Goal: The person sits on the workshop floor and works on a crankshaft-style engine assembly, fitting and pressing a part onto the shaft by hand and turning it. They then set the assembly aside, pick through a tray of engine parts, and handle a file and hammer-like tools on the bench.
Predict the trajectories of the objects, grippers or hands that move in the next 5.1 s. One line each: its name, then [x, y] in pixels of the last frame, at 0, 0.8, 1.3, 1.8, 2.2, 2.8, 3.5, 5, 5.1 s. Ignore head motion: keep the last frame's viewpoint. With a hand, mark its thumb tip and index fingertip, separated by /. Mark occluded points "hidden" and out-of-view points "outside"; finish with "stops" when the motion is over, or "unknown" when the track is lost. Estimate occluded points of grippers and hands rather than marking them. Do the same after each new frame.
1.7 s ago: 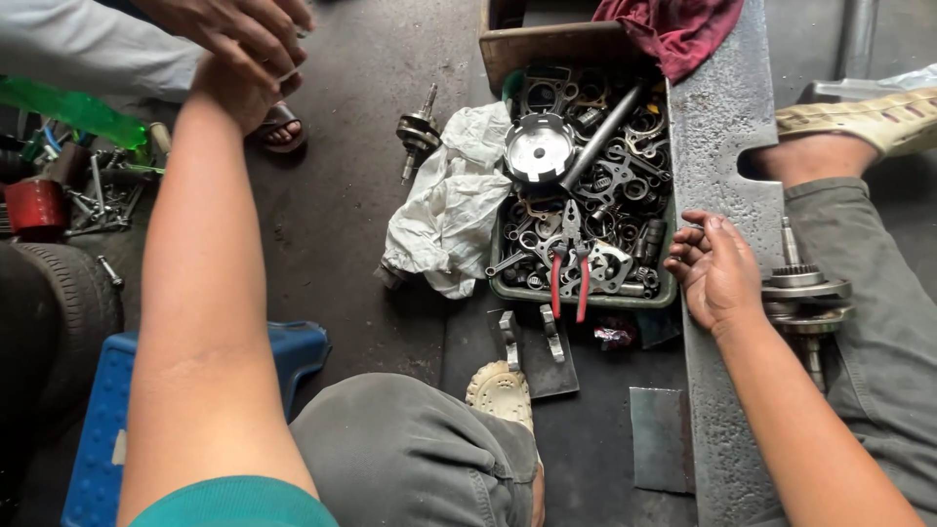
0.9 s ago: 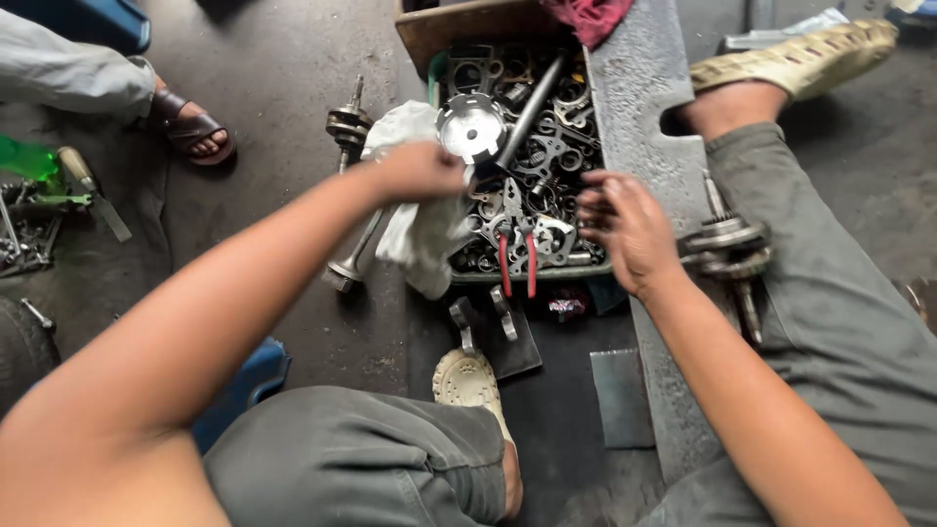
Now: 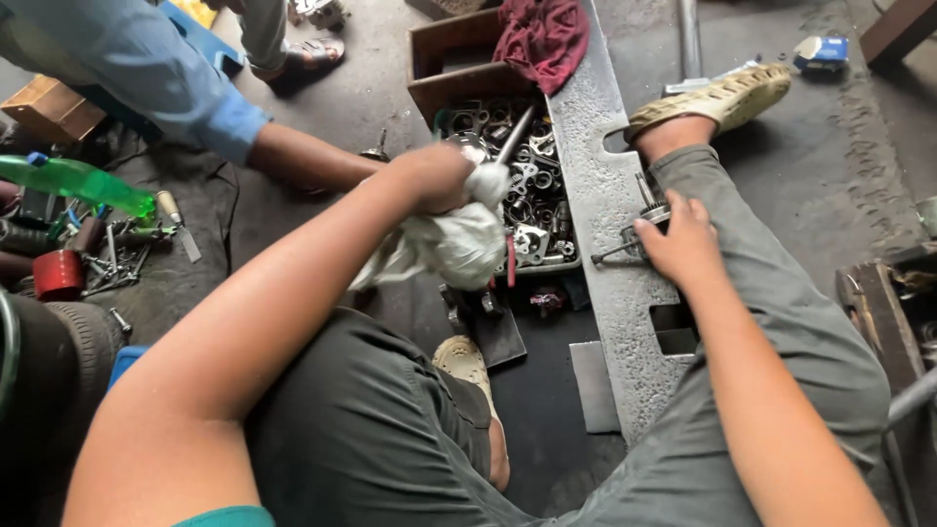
white cloth rag: [447, 242] [426, 299] [391, 265] stops
steel crankshaft assembly: [649, 227] [656, 219] [658, 213] [656, 214] [699, 186] [668, 281] [639, 214] [621, 225] [625, 219]
left hand: [463, 192]/[465, 178] [452, 252]/[453, 239] [441, 274]/[438, 265] [463, 228]/[461, 211] [495, 212]/[502, 184] [606, 333]/[636, 227] [605, 242]/[615, 195] [601, 246]/[596, 209] [607, 243]/[599, 208]
right hand: [642, 219]/[671, 189] [658, 214]/[674, 191] [644, 216]/[693, 196] [667, 213]/[682, 202] [729, 190]/[677, 189] [685, 261]/[630, 289] [640, 217]/[613, 238] [690, 214]/[673, 203] [698, 215]/[686, 207]

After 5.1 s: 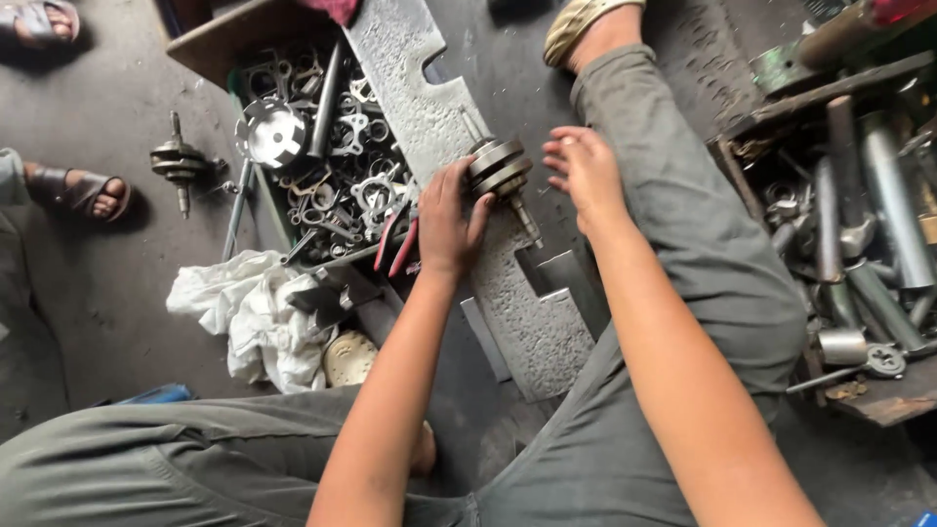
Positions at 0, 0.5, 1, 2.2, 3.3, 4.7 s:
steel crankshaft assembly: [499, 168] [515, 167] [532, 164] [462, 136] [457, 131] [437, 139]
hacksaw with orange blade: hidden hidden hidden outside [467, 84] [430, 88]
left hand: [489, 198]/[470, 162] [597, 147]/[601, 123] [902, 214]/[929, 169] [447, 139]/[426, 117] [459, 148]/[437, 114] [440, 145]/[418, 118]
right hand: [572, 142]/[559, 135] [636, 103]/[608, 86] [870, 180]/[896, 171] [918, 94]/[815, 67] [500, 130]/[489, 130] [495, 151]/[463, 136]

